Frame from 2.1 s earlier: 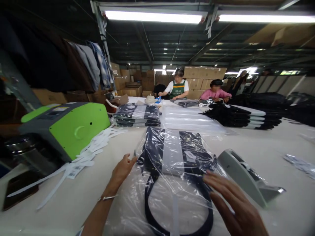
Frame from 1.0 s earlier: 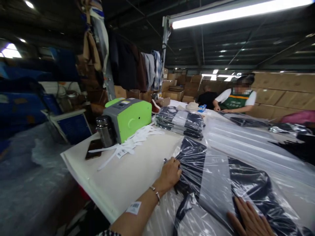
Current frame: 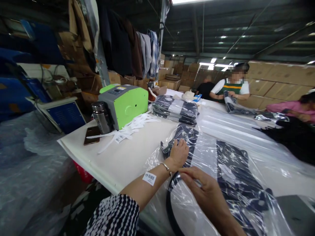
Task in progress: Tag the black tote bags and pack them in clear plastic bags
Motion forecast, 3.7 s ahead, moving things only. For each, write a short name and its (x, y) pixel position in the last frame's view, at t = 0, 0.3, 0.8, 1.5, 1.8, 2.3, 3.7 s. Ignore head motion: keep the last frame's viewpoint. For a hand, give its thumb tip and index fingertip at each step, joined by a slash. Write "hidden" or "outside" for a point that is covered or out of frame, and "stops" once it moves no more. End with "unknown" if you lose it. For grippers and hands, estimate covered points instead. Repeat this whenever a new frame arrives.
black tote bag in clear plastic bag: (203, 169) (205, 176) (204, 175) (202, 172) (201, 166) (203, 174) (194, 173)
white barcode sticker: (149, 178) (161, 185) (157, 186) (193, 134) (192, 135) stops
left hand: (187, 150)/(187, 147) (196, 160)/(195, 156) (193, 159)/(194, 159) (183, 158)/(183, 150) (183, 158)/(183, 149) (182, 159)/(183, 151) (190, 134)/(187, 128)
right hand: (184, 175)/(179, 173) (164, 188)/(160, 188) (162, 184)/(160, 182) (195, 133)/(194, 135) (194, 135)/(193, 136) (196, 135)/(198, 128) (222, 144)/(232, 143)

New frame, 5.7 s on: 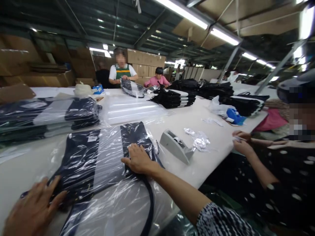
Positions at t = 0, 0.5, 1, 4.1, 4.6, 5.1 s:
black tote bag in clear plastic bag: (108, 172) (109, 173) (112, 172) (116, 173) (123, 171) (113, 179)
right hand: (121, 159)/(129, 146) (117, 160)/(127, 152) (120, 165)/(127, 153) (183, 175)/(182, 159) (203, 198)/(198, 193) outside

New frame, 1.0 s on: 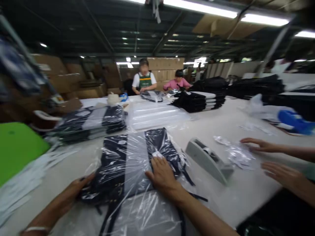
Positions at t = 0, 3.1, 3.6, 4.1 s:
black tote bag in clear plastic bag: (137, 180) (142, 183) (148, 182) (141, 190)
left hand: (99, 171)/(101, 179) outside outside outside
right hand: (144, 173)/(149, 160) (219, 198)/(215, 177) (249, 234)/(239, 224) outside

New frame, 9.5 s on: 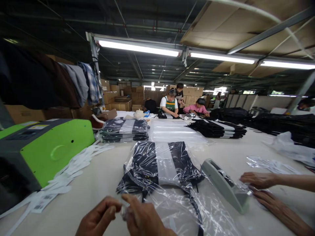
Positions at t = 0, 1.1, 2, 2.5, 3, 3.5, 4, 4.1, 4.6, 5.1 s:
black tote bag in clear plastic bag: (167, 180) (164, 174) (166, 181) (165, 179) (167, 179) (167, 180) (167, 181) (167, 181) (167, 182) (166, 179)
grey tape dispenser: (224, 184) (224, 184) (224, 184) (224, 184) (213, 171) stops
piece of clear tape: hidden hidden hidden hidden hidden hidden (232, 188) (231, 188) (187, 176) (163, 181)
left hand: (116, 199)/(121, 198) (144, 177)/(143, 175) (158, 177)/(155, 179) stops
right hand: (121, 221)/(118, 201) (163, 175)/(163, 178) (235, 172)/(236, 174) (244, 191)/(240, 183) (223, 183)/(224, 177) (222, 171)/(223, 174) (233, 188)/(240, 195) (233, 189)/(240, 196) (190, 179)/(192, 181) (165, 182)/(170, 178)

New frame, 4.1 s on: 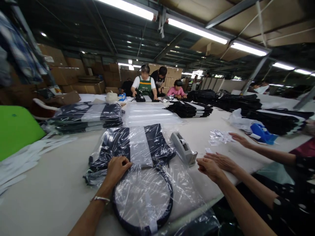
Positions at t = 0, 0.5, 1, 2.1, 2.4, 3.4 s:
black tote bag in clear plastic bag: (141, 164) (141, 165) (140, 162) (132, 162) (123, 168) (123, 165)
piece of clear tape: (196, 159) (158, 158) (137, 165) hidden hidden hidden
left hand: (132, 162)/(129, 165) (131, 163)/(129, 165) (131, 163)/(129, 165) (96, 150)/(93, 146) (99, 144)/(96, 135) (161, 179)/(156, 162)
right hand: (197, 160)/(202, 165) (160, 161)/(163, 162) (139, 165)/(144, 161) (157, 151)/(162, 149) (154, 163)/(157, 164) (164, 160)/(167, 158)

